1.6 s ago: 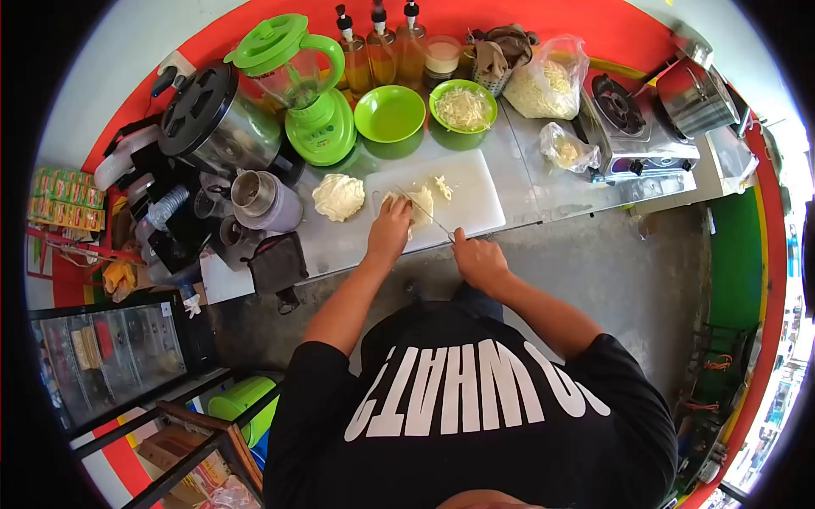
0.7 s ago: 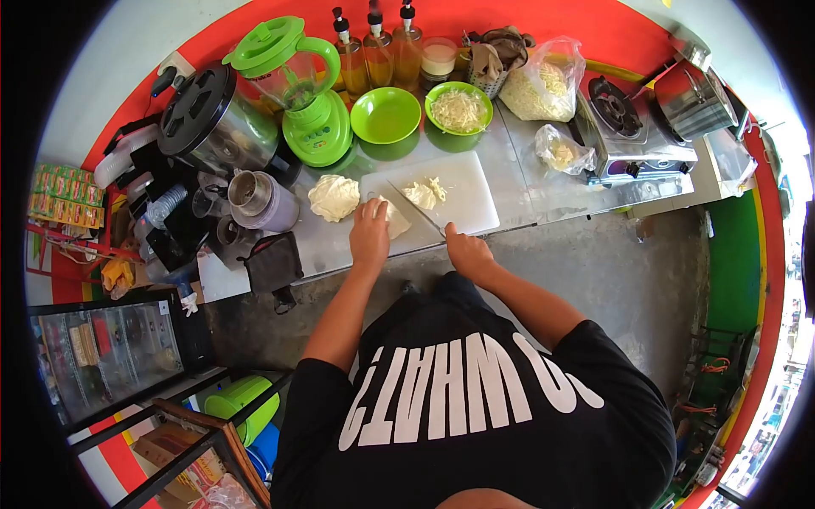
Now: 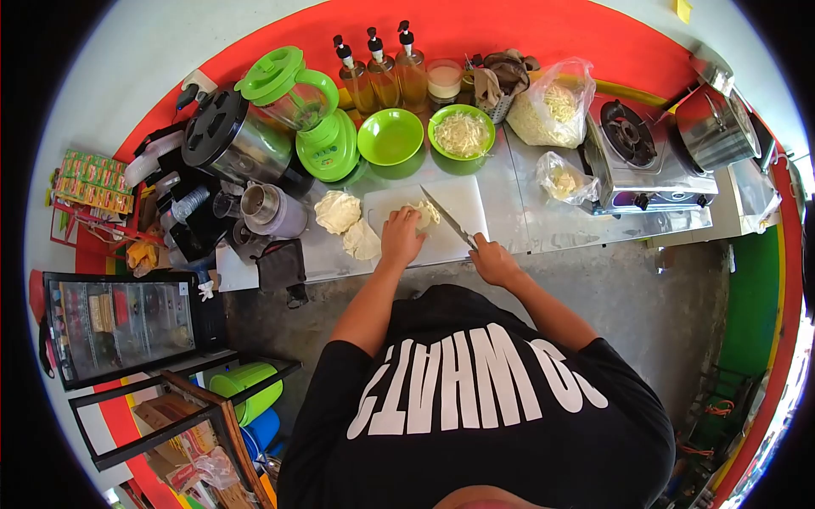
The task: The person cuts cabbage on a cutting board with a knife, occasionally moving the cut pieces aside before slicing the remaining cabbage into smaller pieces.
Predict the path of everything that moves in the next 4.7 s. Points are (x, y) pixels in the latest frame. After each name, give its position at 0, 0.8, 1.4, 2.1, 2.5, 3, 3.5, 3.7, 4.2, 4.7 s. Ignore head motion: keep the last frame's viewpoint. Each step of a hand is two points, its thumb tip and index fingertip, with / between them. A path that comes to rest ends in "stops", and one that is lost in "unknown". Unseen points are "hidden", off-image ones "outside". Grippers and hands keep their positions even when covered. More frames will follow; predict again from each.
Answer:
kitchen knife: (451, 220) (460, 223) (444, 231) (433, 221) (430, 220) (430, 222) (429, 224) (428, 225) (427, 219) (425, 219)
right hand: (472, 254)/(479, 245) (477, 253)/(482, 247) (463, 264)/(468, 260) (451, 255)/(456, 247) (445, 255)/(450, 247) (446, 263)/(452, 246) (443, 260)/(449, 251) (442, 264)/(446, 251) (441, 253)/(445, 242) (439, 257)/(443, 244)

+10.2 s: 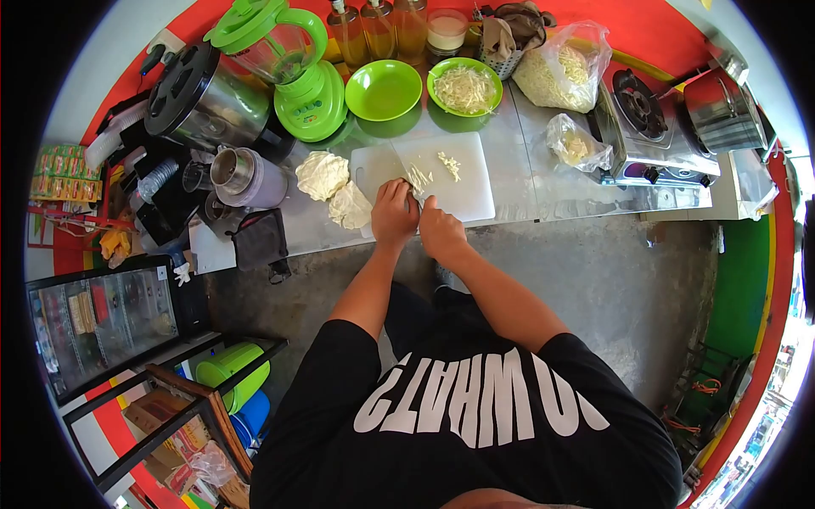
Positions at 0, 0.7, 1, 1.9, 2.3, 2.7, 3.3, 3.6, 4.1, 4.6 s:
kitchen knife: (414, 187) (411, 190) (410, 188) (409, 189) (447, 178) (431, 182) (425, 186) stops
right hand: (432, 228)/(434, 212) (429, 237)/(433, 221) (428, 230)/(433, 214) (425, 233)/(430, 216) (458, 225)/(468, 218) (439, 224)/(452, 223) (433, 226)/(445, 226) (432, 228)/(444, 227) (436, 229)/(441, 221) (436, 228)/(440, 220)

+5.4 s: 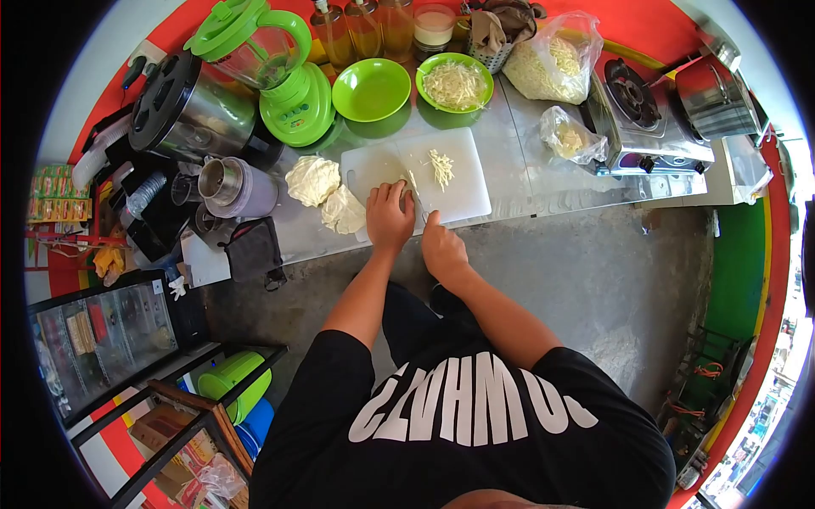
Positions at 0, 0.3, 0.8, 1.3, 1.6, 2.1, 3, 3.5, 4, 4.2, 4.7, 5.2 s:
kitchen knife: (418, 195) (414, 186) (414, 190) (412, 191) (411, 185) (412, 187) (410, 189) (409, 189) (408, 174) (407, 172) (406, 178) (405, 179)
right hand: (433, 238)/(437, 226) (431, 228)/(436, 216) (430, 232)/(434, 222) (428, 230)/(433, 220) (429, 222)/(433, 215) (430, 231)/(434, 218) (427, 235)/(431, 221) (426, 235)/(431, 223) (428, 233)/(436, 210) (431, 228)/(436, 206) (429, 223)/(433, 210) (428, 219)/(433, 208)

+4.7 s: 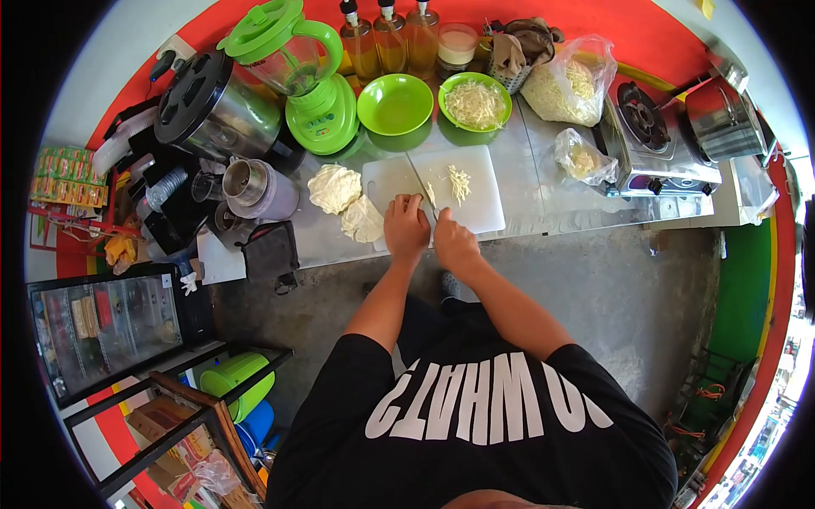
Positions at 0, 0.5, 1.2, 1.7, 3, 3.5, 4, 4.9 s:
right hand: (445, 237)/(450, 224) (444, 233)/(450, 222) (444, 243)/(450, 233) (438, 251)/(445, 239) (432, 249)/(438, 240) (429, 257)/(437, 243) (430, 252)/(436, 242) (426, 258)/(435, 243)

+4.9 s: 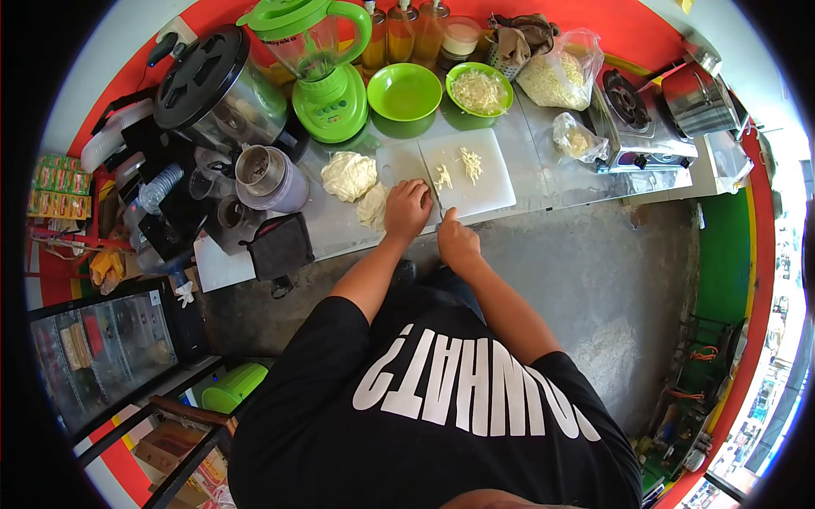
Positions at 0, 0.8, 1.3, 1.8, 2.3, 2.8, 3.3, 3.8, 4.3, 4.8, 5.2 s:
kitchen knife: (433, 186) (430, 176) (430, 177) (428, 177) (436, 199) (481, 176) (476, 191) (485, 188) (474, 185) (462, 191) (460, 191)
large cabbage leaf piece: (372, 206) (372, 206) (372, 206) (372, 206) (372, 206) (383, 208) (402, 161) (423, 187) (426, 184) stops
left hand: (428, 195)/(427, 192) (428, 193)/(426, 186) (426, 191)/(424, 189) (427, 190)/(425, 191) (384, 198)/(383, 183) (383, 219)/(358, 195) (415, 175)/(417, 151) (460, 204)/(443, 179) (455, 192)/(452, 190) (461, 200)/(449, 188) (460, 207)/(454, 199)
right hand: (447, 238)/(454, 223) (446, 223)/(451, 211) (452, 223)/(456, 210) (448, 220)/(453, 208) (469, 228)/(474, 216) (503, 208)/(507, 200) (502, 220)/(503, 209) (509, 219)/(509, 209) (500, 224)/(499, 211) (497, 232)/(494, 214) (496, 233)/(494, 218)

